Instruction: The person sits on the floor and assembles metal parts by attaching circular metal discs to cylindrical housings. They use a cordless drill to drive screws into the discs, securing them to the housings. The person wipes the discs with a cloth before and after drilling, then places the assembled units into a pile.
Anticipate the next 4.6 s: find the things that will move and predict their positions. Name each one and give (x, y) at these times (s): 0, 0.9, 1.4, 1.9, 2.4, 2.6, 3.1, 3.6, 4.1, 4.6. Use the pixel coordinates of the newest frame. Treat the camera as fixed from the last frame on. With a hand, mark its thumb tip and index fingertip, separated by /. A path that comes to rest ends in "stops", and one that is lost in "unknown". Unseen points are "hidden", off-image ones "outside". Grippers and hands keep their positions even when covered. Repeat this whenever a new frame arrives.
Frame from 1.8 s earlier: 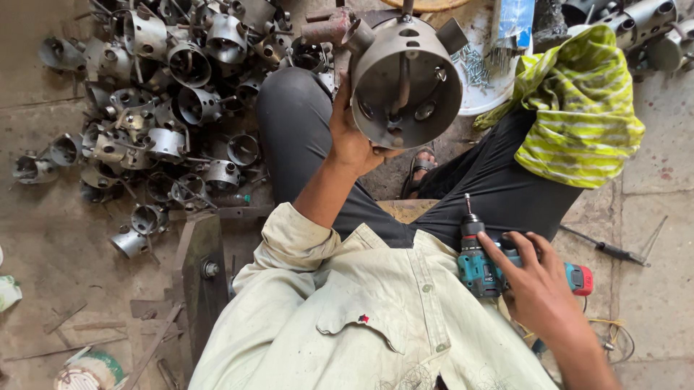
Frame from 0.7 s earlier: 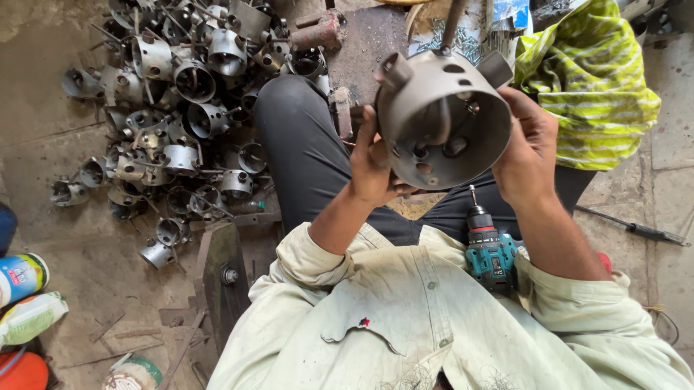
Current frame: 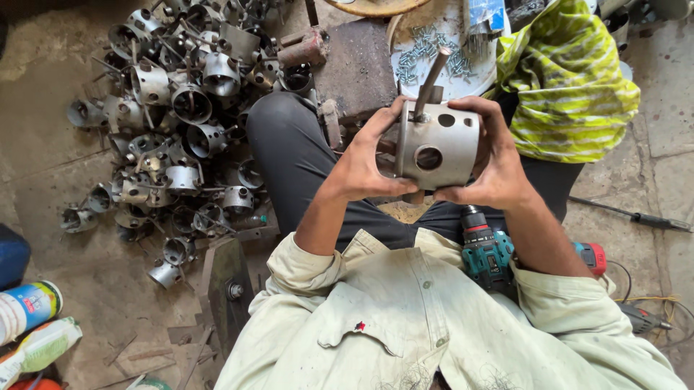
cylindrical metal housing with disc cap: (438, 145) (443, 167) (441, 177) (432, 190) (441, 170) (449, 171) (463, 169) (415, 155) (363, 60) (367, 59)
teal cordless drill: (488, 257) (488, 257) (488, 257) (488, 257) (488, 257) (488, 257) (488, 257) (488, 257) (485, 267) (534, 187)
left hand: (415, 192)/(406, 100) (381, 197)/(417, 107) (432, 214)/(424, 128) (435, 225)/(410, 134) (446, 226)/(403, 121) (439, 222)/(402, 127) (460, 218)/(413, 143) (415, 197)/(384, 103) (363, 99)/(322, 30) (380, 100)/(345, 17)
right hand: (439, 197)/(458, 105) (429, 219)/(462, 149) (434, 208)/(455, 134) (431, 201)/(435, 159) (473, 176)/(461, 139) (498, 171)/(473, 130) (522, 155)/(458, 127) (477, 144)/(444, 127) (520, 309)/(504, 232) (514, 214)/(523, 163)

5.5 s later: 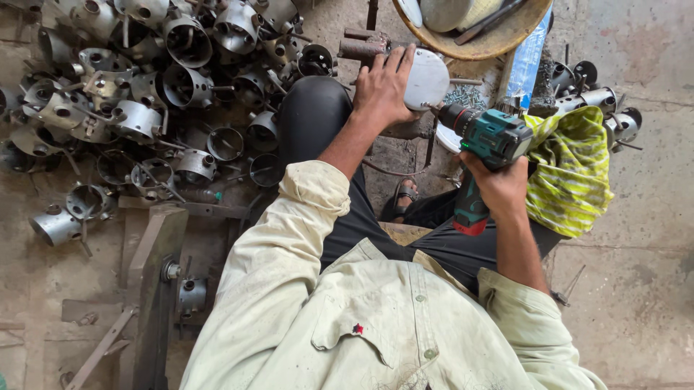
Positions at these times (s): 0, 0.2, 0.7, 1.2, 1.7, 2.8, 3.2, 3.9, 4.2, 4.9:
teal cordless drill: (494, 136) (495, 135) (465, 90) (467, 74) (479, 68) (506, 80) (503, 76) (521, 91) (508, 123) (492, 117)
right hand: (463, 155)/(468, 147) (466, 154)/(471, 145) (475, 132)/(493, 98) (485, 113)/(497, 78) (494, 109)/(506, 79) (466, 93)/(480, 84) (444, 91)/(496, 70) (473, 112)/(494, 96) (463, 142)/(480, 124) (480, 152)/(477, 112)

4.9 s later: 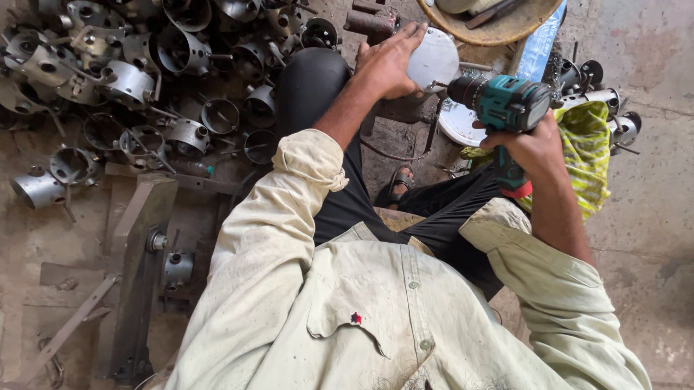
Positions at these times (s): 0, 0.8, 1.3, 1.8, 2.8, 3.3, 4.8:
cylindrical metal housing with disc cap: (428, 63) (435, 63) (433, 62) (435, 68) (435, 69) (433, 68) (471, 157)
teal cordless drill: (512, 104) (514, 74) (492, 56) (487, 58) (494, 60) (489, 62) (448, 290)
left hand: (417, 97)/(421, 19) (422, 97)/(424, 20) (424, 101)/(426, 22) (425, 101)/(429, 25) (423, 103)/(428, 26) (420, 102)/(428, 26) (432, 172)/(450, 87)
right hand: (486, 143)/(488, 102) (503, 125)/(500, 89) (516, 100)/(518, 67) (511, 93)/(513, 65) (505, 100)/(484, 48) (508, 98)/(492, 51) (480, 289)/(491, 234)

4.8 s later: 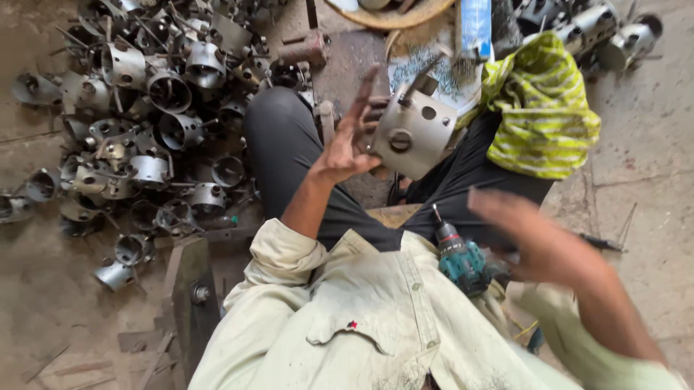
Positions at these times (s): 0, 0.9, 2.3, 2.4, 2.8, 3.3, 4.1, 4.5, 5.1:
cylindrical metal housing with disc cap: (414, 132) (476, 140) (489, 159) (487, 161) (476, 169) (538, 133) (605, 91) (583, 98) hidden
left hand: (377, 160)/(370, 78) (341, 142)/(415, 119) (376, 150)/(437, 142) (374, 153)/(445, 144) (362, 150)/(453, 144) (391, 160)/(430, 120) (397, 80)/(389, 16) (309, 96)/(292, 59) (240, 154)/(208, 141)
right hand: (485, 258)/(470, 199) (382, 201)/(456, 141) (403, 231)/(490, 179) (399, 230)/(489, 193) (398, 237)/(449, 229) (430, 210)/(514, 176) (625, 82)/(652, 76) (595, 97)/(623, 90) (487, 66)/(493, 41)

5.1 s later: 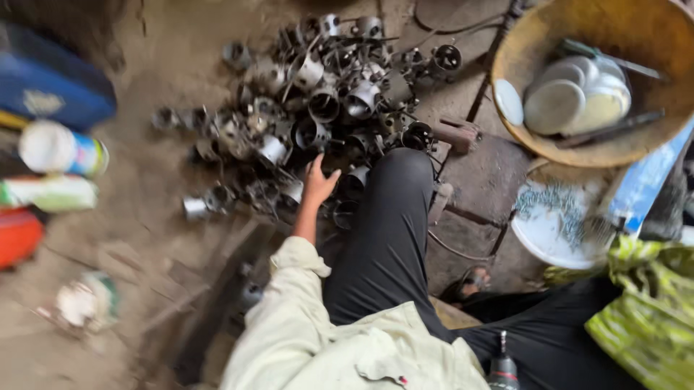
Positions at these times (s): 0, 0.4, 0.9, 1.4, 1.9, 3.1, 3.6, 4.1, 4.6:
open cylindrical metal housing with rods: (311, 134) (311, 134) (317, 125) (329, 131) (427, 122) (537, 216) (540, 204) stops
round metal disc: (507, 102) (507, 102) (507, 102) (507, 102) (507, 102) (507, 102) (500, 116) (524, 127) (492, 148)
left hand: (340, 166)/(322, 143) (326, 179)/(316, 162) (347, 147)/(338, 135) (331, 137)/(320, 133) (396, 131)/(377, 124) (478, 172)/(472, 154) (479, 107)/(480, 109) (504, 119)/(499, 102) (500, 97)/(499, 95)
right hand: (621, 220)/(640, 201) (521, 242)/(510, 217) (483, 238)/(479, 218) (484, 225)/(478, 207) (542, 233)/(539, 212) (516, 232)/(529, 225) (557, 222)/(567, 217) (549, 222)/(556, 200) (546, 218)/(538, 208)

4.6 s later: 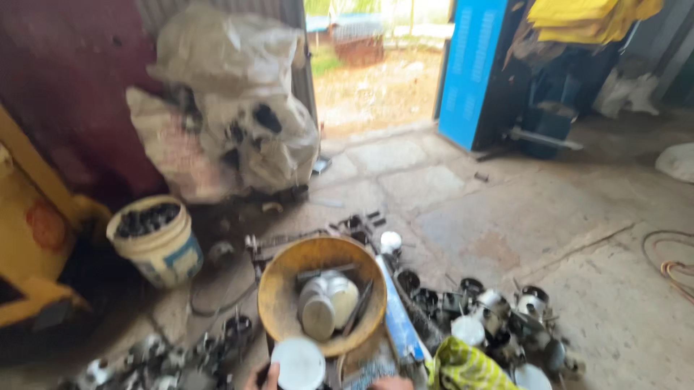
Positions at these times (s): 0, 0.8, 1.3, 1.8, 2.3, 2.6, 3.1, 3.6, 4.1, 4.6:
round metal disc: (297, 364) (294, 366) (336, 388) (347, 388) outside outside outside outside outside outside
yellow-green striped cloth: (468, 368) (468, 368) (482, 384) (478, 368) outside outside outside outside outside outside
left hand: (274, 330)/(275, 328) (272, 374)/(272, 368) (294, 384)/(317, 362) outside/(330, 362) outside/(341, 365) outside/(345, 369) outside/(350, 368) (330, 383)/(368, 363) (347, 386)/(377, 373) (330, 389)/(372, 372)
right hand: (376, 377)/(366, 375) (378, 374)/(376, 364) (462, 335)/(469, 337) (497, 362)/(496, 363) (610, 384)/(621, 381) outside outside outside outside outside/(411, 382)

